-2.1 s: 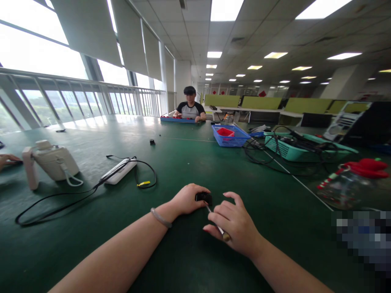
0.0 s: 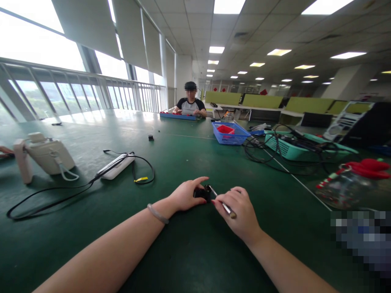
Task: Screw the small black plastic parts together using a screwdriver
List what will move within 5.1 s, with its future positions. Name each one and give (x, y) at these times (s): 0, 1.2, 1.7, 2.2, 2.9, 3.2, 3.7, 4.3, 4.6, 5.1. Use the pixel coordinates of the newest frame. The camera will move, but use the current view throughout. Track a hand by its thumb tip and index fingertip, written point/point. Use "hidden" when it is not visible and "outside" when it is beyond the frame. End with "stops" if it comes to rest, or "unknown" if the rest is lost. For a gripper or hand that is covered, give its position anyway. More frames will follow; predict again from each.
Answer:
silver screwdriver: (225, 205) (229, 200) (227, 199) (237, 194) (230, 184) (229, 187) (232, 187) stops
black plastic housing: (202, 194) (202, 195) (202, 196) (206, 196) (204, 196) (204, 196) (204, 195) (204, 195) (193, 200) (128, 189)
small black plastic insert: (208, 189) (213, 180) (213, 180) (213, 180) (213, 180) (213, 180) hidden hidden hidden hidden
left hand: (205, 202)/(209, 177) (206, 203)/(209, 188) (207, 203)/(210, 190) (206, 191)/(213, 182) (203, 188)/(203, 182) (213, 204)/(214, 181) (212, 200)/(212, 181) (209, 200)/(213, 189) (198, 203)/(203, 194) (134, 191)/(139, 183)
right hand: (216, 200)/(216, 205) (222, 196)/(220, 203) (220, 196)/(216, 200) (232, 190)/(226, 193) (226, 185)/(223, 181) (224, 185)/(221, 182) (231, 182)/(225, 185) (238, 179)/(233, 186) stops

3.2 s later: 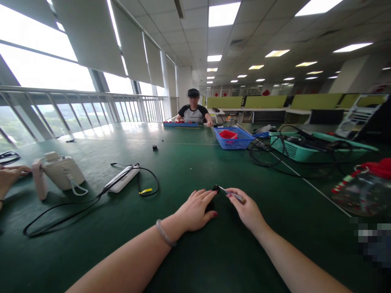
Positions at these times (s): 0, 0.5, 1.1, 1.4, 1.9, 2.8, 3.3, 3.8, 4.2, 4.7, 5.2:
black plastic housing: (209, 206) (209, 206) (209, 205) (198, 211) (133, 202) (122, 209) (123, 210) stops
small black plastic insert: (216, 189) hidden hidden hidden hidden (112, 213) (112, 214) (111, 212) (112, 212) hidden hidden
left hand: (218, 215)/(218, 190) (216, 211)/(216, 191) (214, 210)/(217, 199) (203, 215)/(208, 205) (138, 204)/(144, 196) (121, 199)/(121, 191) (125, 201)/(124, 193) (118, 199)/(125, 193) (119, 201)/(125, 195) (123, 201)/(123, 198) (128, 198)/(125, 202)
right hand: (229, 194)/(226, 191) (235, 191)/(229, 194) (242, 188)/(237, 195) stops

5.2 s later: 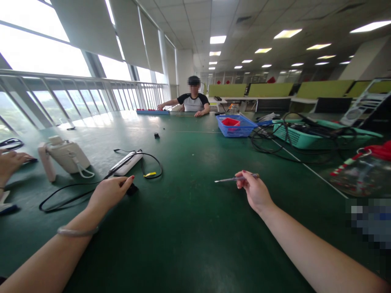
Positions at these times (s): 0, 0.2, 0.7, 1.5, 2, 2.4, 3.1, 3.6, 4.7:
silver screwdriver: (238, 178) (239, 178) (238, 178) (239, 179) (238, 179) (238, 179) (238, 179) (238, 178) (229, 207)
black plastic housing: (132, 190) (132, 190) (132, 190) (134, 189) (133, 188) (134, 188) (139, 186) (139, 190) (211, 185)
left hand: (134, 180)/(131, 183) (133, 179)/(130, 185) (134, 179)/(129, 185) (124, 178)/(124, 177) (127, 188)/(129, 179) (131, 188)/(139, 178) (138, 190)/(145, 180) (138, 192)/(143, 183) (213, 191)/(215, 179)
right hand: (242, 171)/(237, 177) (241, 171)/(237, 176) (241, 171)/(237, 176) (241, 171)/(236, 176) (242, 170)/(236, 176) (242, 171)/(236, 176) (242, 170)/(236, 176) (242, 171)/(236, 177) (220, 206)/(223, 207)

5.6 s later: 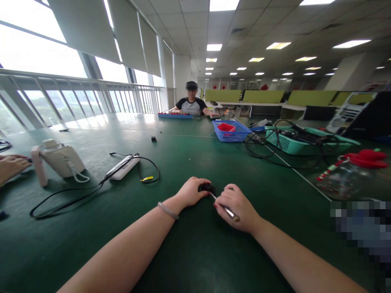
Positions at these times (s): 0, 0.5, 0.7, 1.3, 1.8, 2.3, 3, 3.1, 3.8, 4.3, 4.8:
silver screwdriver: (226, 208) (231, 200) (230, 203) (230, 185) (233, 188) (233, 191) (236, 195) (234, 192) (233, 181) (228, 183) (237, 180)
small black plastic insert: hidden (210, 185) (210, 184) (215, 177) (215, 177) (215, 177) (215, 177) (215, 177) (215, 177) (210, 179) hidden
left hand: (209, 194)/(211, 183) (209, 194)/(211, 182) (209, 194)/(211, 183) (211, 196)/(212, 183) (210, 196)/(212, 185) (210, 198)/(211, 184) (212, 200)/(214, 186) (212, 200)/(214, 186) (201, 186)/(206, 183) (212, 195)/(213, 190) (212, 194)/(214, 182)
right hand: (215, 205)/(217, 211) (222, 195)/(221, 202) (220, 200)/(220, 204) (225, 187)/(224, 180) (227, 186)/(224, 189) (228, 190)/(224, 195) (231, 193)/(226, 196) (231, 190)/(226, 193) (230, 182)/(227, 181) (227, 183)/(224, 182) (239, 176)/(236, 178)

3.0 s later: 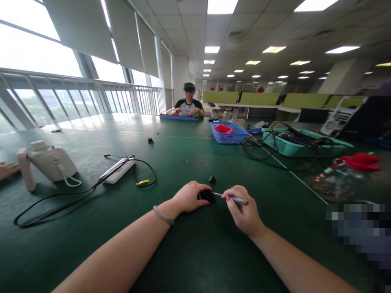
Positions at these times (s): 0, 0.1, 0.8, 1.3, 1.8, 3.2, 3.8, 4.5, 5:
silver screwdriver: (233, 199) (232, 195) (230, 184) (225, 186) (235, 183) stops
black plastic housing: (206, 196) (206, 196) (207, 195) (205, 193) (204, 192) (109, 203) (111, 202) (115, 204) (115, 201)
left hand: (210, 204)/(211, 189) (210, 203)/(211, 189) (198, 189)/(204, 186) (210, 199)/(210, 193) (209, 198)/(212, 185) (104, 185)/(109, 181) (117, 197)/(116, 193) unknown
right hand: (228, 197)/(224, 200) (229, 194)/(224, 197) (228, 185)/(225, 184) (224, 186)/(221, 185) (237, 179)/(233, 181) (241, 177)/(238, 179) stops

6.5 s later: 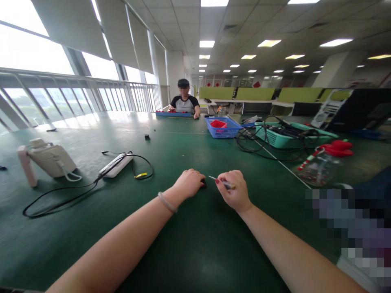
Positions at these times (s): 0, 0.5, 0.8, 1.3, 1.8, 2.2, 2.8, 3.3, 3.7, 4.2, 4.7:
silver screwdriver: (224, 183) (216, 191) (215, 192) (215, 196) (216, 197) (211, 202) (213, 200) stops
right hand: (215, 181)/(217, 185) (209, 189)/(210, 192) (208, 190)/(209, 193) (208, 192)/(209, 196) (209, 193)/(211, 198) (204, 197)/(207, 201) (206, 195)/(209, 200) (205, 194)/(206, 197) stops

